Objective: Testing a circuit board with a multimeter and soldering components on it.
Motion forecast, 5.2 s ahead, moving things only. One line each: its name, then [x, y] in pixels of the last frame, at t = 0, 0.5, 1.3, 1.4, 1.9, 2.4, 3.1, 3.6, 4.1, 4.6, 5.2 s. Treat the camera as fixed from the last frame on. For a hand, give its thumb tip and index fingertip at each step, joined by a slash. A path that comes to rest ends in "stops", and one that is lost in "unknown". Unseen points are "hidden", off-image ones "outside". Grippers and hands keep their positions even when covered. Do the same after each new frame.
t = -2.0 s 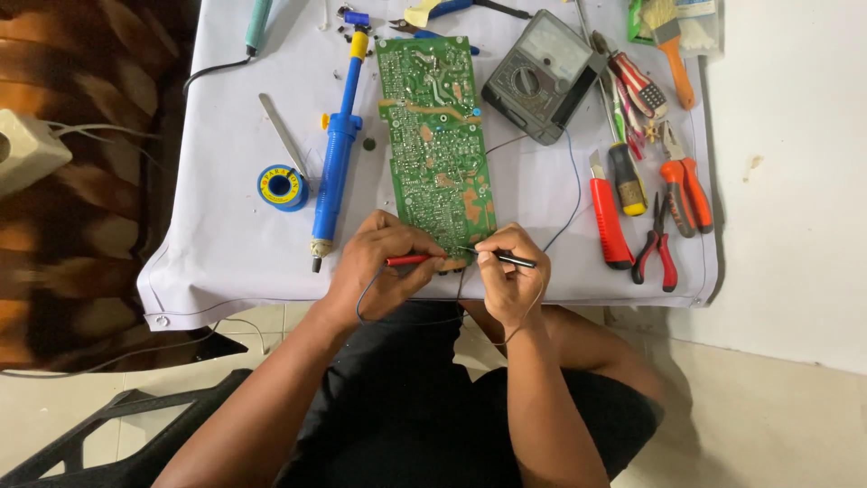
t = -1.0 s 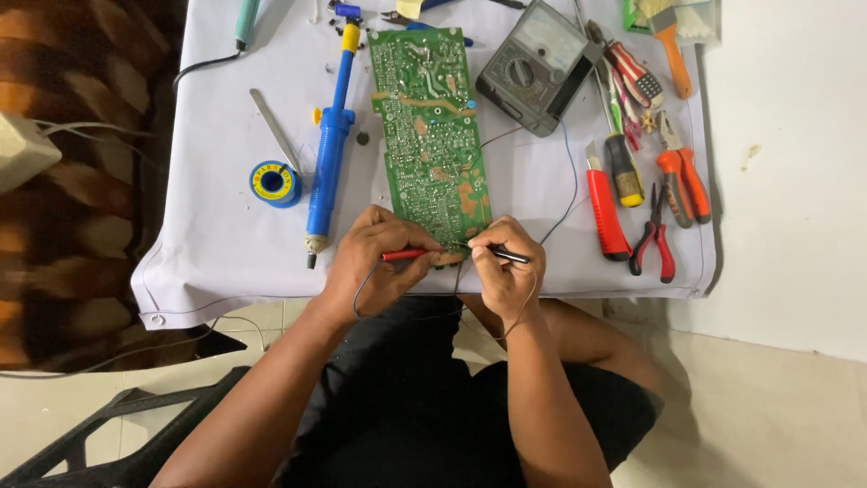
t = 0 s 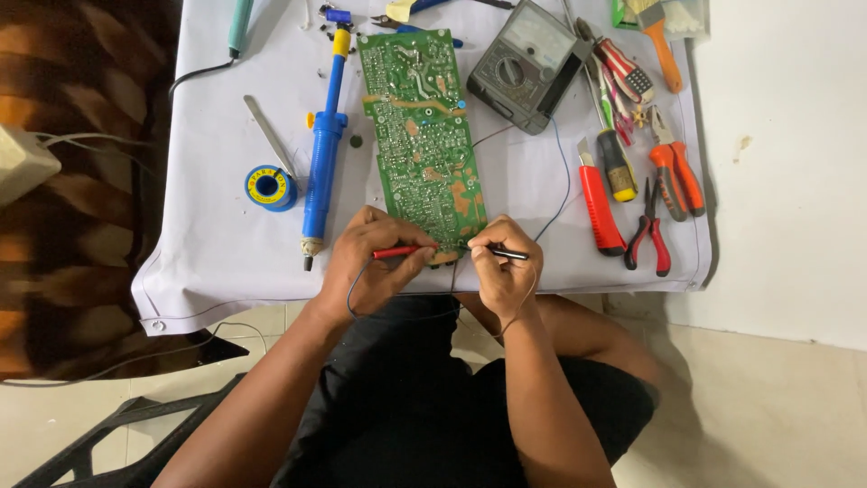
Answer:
red multimeter probe: [397, 251] [404, 251] [405, 254] [405, 254] [413, 259] [413, 257] [407, 254] stops
left hand: [433, 253]/[428, 245] [438, 253]/[437, 243] [436, 252]/[438, 239] [437, 251]/[441, 239] [445, 256]/[447, 250] [444, 257]/[446, 248] [438, 252]/[437, 242] stops
right hand: [476, 241]/[472, 247] [476, 244]/[472, 249] [478, 245]/[472, 249] [480, 244]/[473, 247] [482, 238]/[476, 244] [480, 240]/[475, 243] [479, 230]/[472, 231] [479, 229]/[473, 229] [473, 231]/[466, 232] stops

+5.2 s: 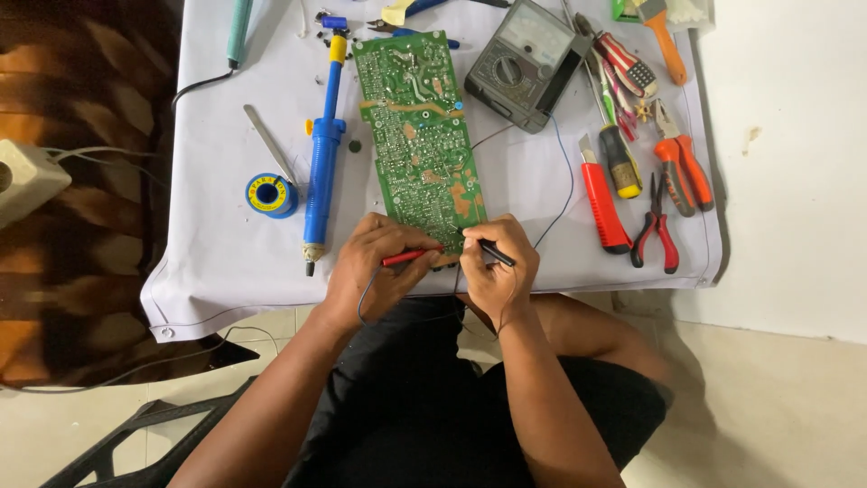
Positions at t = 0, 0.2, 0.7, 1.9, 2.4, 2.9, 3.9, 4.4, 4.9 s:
left hand: [436, 255]/[435, 244] [436, 253]/[435, 243] [429, 242]/[426, 235] stops

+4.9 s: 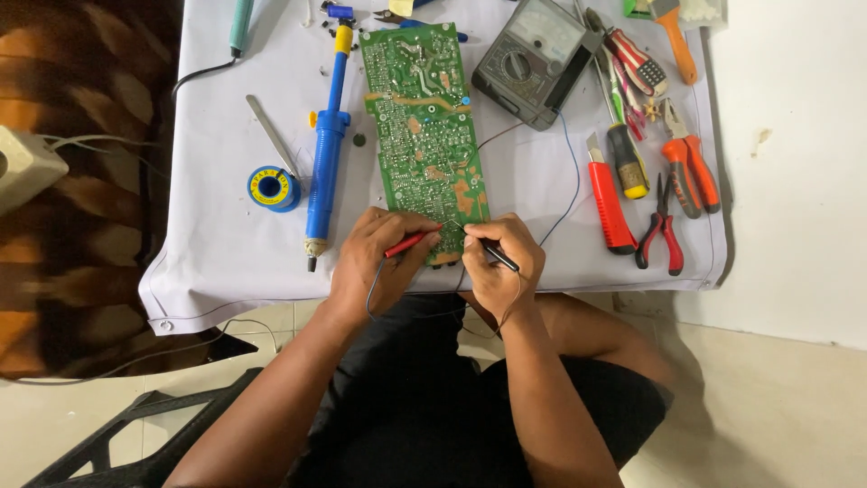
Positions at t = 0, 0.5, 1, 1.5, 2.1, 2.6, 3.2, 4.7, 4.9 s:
black multimeter probe: [497, 252] [495, 252] [497, 254] [498, 259] [490, 247] [488, 249] [503, 236] [483, 258] [482, 256]
green circuit board: [424, 141] [424, 141] [424, 141] [424, 141] [418, 130] [417, 126] [417, 125] [420, 133] [419, 131]
right hand: [471, 235]/[467, 232] [470, 234]/[467, 231] [472, 236]/[468, 233] [471, 241]/[467, 242] [465, 231]/[463, 226] [465, 228]/[463, 222] [488, 213]/[484, 198] [457, 238]/[458, 234] [453, 234]/[455, 234]

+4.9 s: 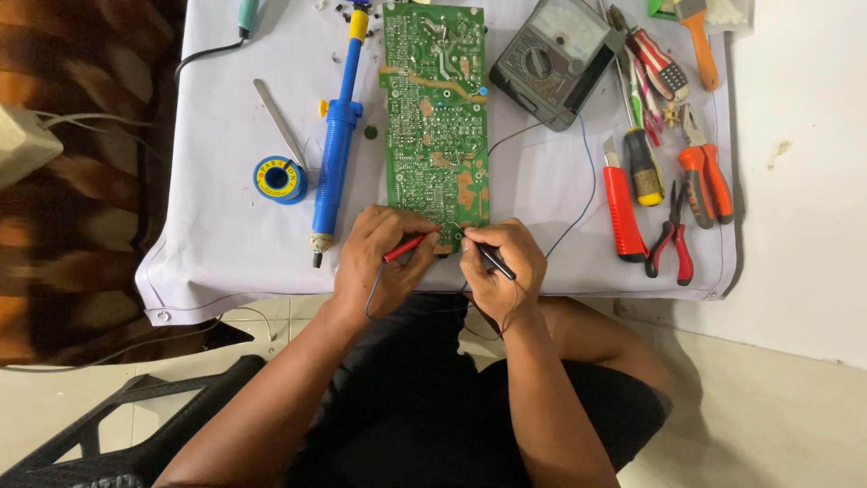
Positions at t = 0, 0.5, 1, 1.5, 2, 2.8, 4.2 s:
right hand: [464, 236]/[466, 235] [467, 239]/[467, 239] [465, 238]/[467, 236] [471, 238]/[472, 236] [471, 238]/[472, 236] [475, 236]/[476, 234] [484, 236]/[487, 228]

